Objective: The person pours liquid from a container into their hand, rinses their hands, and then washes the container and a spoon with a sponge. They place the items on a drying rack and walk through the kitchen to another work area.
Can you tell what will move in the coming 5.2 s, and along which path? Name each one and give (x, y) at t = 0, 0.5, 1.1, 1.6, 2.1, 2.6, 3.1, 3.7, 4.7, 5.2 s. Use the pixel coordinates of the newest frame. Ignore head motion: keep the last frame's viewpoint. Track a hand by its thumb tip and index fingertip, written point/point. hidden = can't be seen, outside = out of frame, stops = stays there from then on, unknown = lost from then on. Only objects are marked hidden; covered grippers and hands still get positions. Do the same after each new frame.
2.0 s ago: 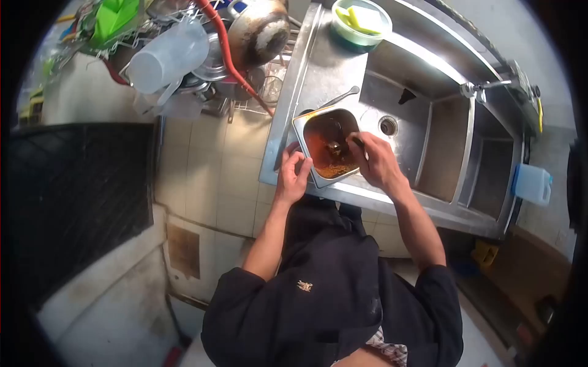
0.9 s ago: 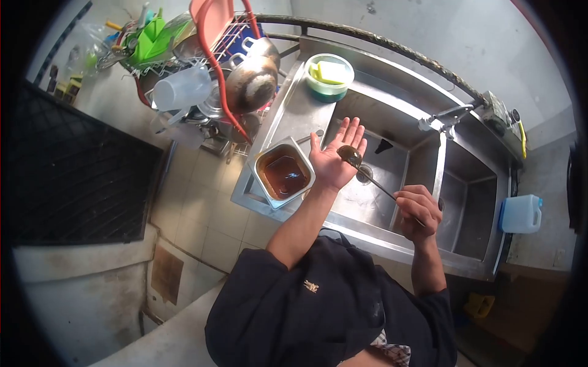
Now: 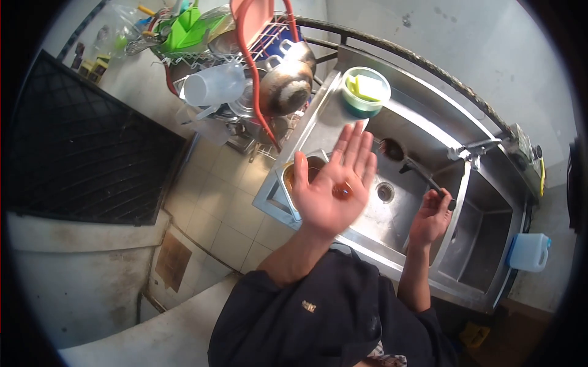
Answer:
square steel container: (301, 174) (301, 174) (317, 182) (402, 201) (395, 206) stops
long dark sauce spoon: (418, 172) (332, 195) (382, 204) (411, 209) (392, 196) stops
left hand: (305, 149)/(357, 127) (392, 184)/(479, 170) (415, 125)/(440, 129) (420, 128)/(435, 137) (420, 145)/(436, 152) (427, 144)/(447, 147) (469, 163)/(497, 150) (408, 153)/(427, 155) (426, 143)/(431, 153) (431, 151)/(435, 157)
right hand: (446, 198)/(439, 190) (349, 196)/(346, 193) (348, 190)/(343, 193) (411, 216)/(408, 221) (400, 219)/(397, 223) (414, 225)/(413, 226) (439, 250)/(437, 249) (482, 162)/(472, 160) (440, 162)/(437, 158) (436, 160)/(430, 154)

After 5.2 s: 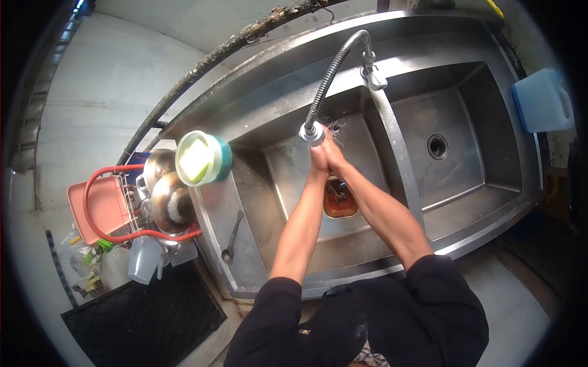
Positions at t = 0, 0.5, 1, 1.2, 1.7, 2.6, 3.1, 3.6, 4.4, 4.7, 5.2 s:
square steel container: (340, 198) (337, 197) (335, 164) (331, 158) (322, 167) (316, 200) (321, 206) (320, 218) (323, 205) (320, 206) (305, 184)
long dark sauce spoon: (335, 192) (326, 183) (301, 182) (293, 193) (309, 205) (315, 222) stops
left hand: (308, 132)/(321, 128) (325, 178)/(317, 172) (287, 189)/(287, 189) (279, 209)/(279, 209) (307, 222)/(305, 222) (297, 198)/(298, 195) (302, 207)/(302, 205) (299, 210)/(298, 212) (302, 200)/(303, 205) (300, 198)/(299, 201) (291, 185)/(291, 189)
right hand: (321, 137)/(314, 131) (350, 189)/(354, 189) (349, 159)/(350, 157) (341, 154)/(343, 152) (339, 153)/(340, 151) (326, 185)/(325, 177) (325, 225)/(322, 221) (329, 215)/(326, 207) (317, 215)/(311, 206) (328, 202)/(324, 195) (335, 191)/(327, 182)

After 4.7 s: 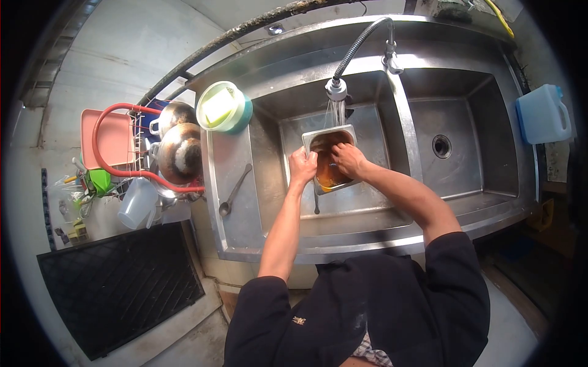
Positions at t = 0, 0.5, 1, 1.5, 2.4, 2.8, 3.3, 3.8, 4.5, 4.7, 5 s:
square steel container: (332, 159) (321, 137) (320, 134) (317, 127) (338, 143) (338, 143) (333, 145) (323, 128) (352, 150) (348, 143) (333, 144)
left hand: (313, 152)/(312, 155) (306, 140)/(305, 144) (319, 145)/(317, 147) (302, 131)/(301, 133) (336, 111)/(337, 109) (336, 116)/(336, 110) (275, 180)/(274, 173) (268, 194)/(269, 192) (263, 195)/(263, 196) stops
right hand: (337, 165)/(333, 158) (345, 156)/(339, 147) (363, 171)/(361, 169) (348, 150)/(348, 149) (339, 110)/(333, 106) (343, 110)/(333, 108) (345, 151)/(348, 151) (342, 136)/(343, 136) (342, 158)/(341, 153) (337, 150)/(338, 145) (351, 147)/(354, 145)

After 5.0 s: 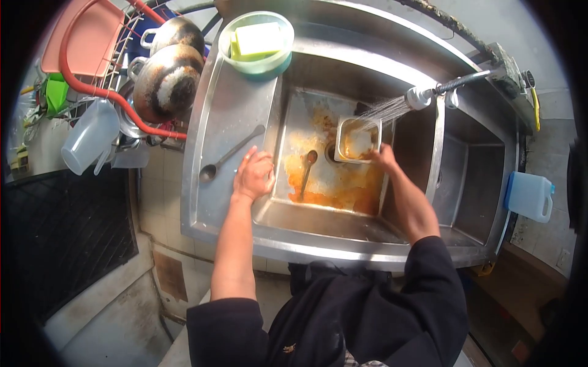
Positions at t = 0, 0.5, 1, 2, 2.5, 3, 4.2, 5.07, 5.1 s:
square steel container: (358, 139) (358, 140) (358, 140) (352, 130) (357, 126) (367, 128) (364, 133) (369, 134) (371, 135)
right hand: (370, 149)/(372, 147) (378, 101)/(375, 99) (375, 108)/(372, 114) (361, 142)/(368, 145) (350, 152)/(351, 147) (349, 143)/(352, 138) (353, 123)/(359, 123) (379, 139)/(381, 145) (381, 138)/(382, 145)

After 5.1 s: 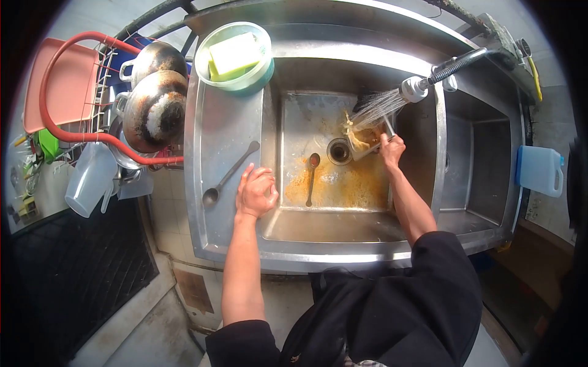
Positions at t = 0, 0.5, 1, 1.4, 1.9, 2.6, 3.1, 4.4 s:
square steel container: (370, 131) (384, 115) (375, 141) (381, 156) (365, 121) (353, 141) (364, 120) (373, 119)
right hand: (381, 133)/(383, 139) (389, 128)/(386, 135) (378, 143)/(381, 148) (375, 170)/(377, 171) (381, 135)/(380, 136) (366, 143)/(373, 146) (381, 123)/(385, 123) (392, 130)/(390, 130)

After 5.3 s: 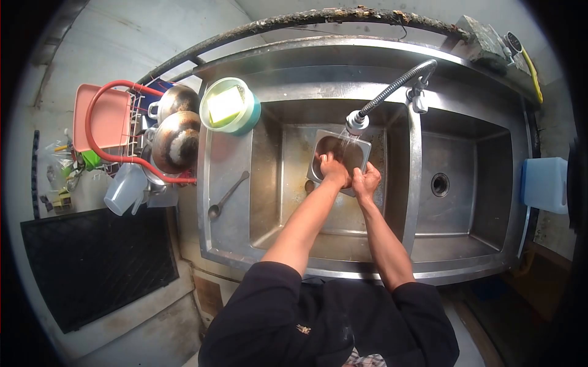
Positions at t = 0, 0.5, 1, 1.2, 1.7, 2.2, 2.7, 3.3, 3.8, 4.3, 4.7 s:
square steel container: (340, 161) (346, 156) (353, 166) (358, 166) (351, 173) (326, 143) (311, 199) (224, 229) (272, 202) (303, 183) (301, 192)
yellow-green sponge: (225, 105) (225, 105) (225, 105) (225, 105) (225, 105) (225, 105) (225, 105) (229, 103) (264, 169) (343, 189) (327, 186)
left hand: (344, 175)/(337, 166) (345, 172)/(343, 164) (353, 148)/(353, 144) (344, 118)/(351, 131) (353, 159)/(347, 163) (316, 129)/(318, 145) (288, 193)/(300, 206) (211, 223)/(226, 229) (249, 189)/(265, 196) (271, 182)/(292, 176) (268, 199)/(293, 194)
right hand: (360, 168)/(361, 172) (362, 167)/(361, 168) (363, 164)/(365, 163) (367, 167)/(371, 165) (368, 144)/(364, 146) (337, 140)/(340, 132) (220, 125)/(207, 107) (224, 108)/(229, 104) (270, 180)/(261, 163) (349, 175)/(332, 174) (316, 194)/(319, 184)

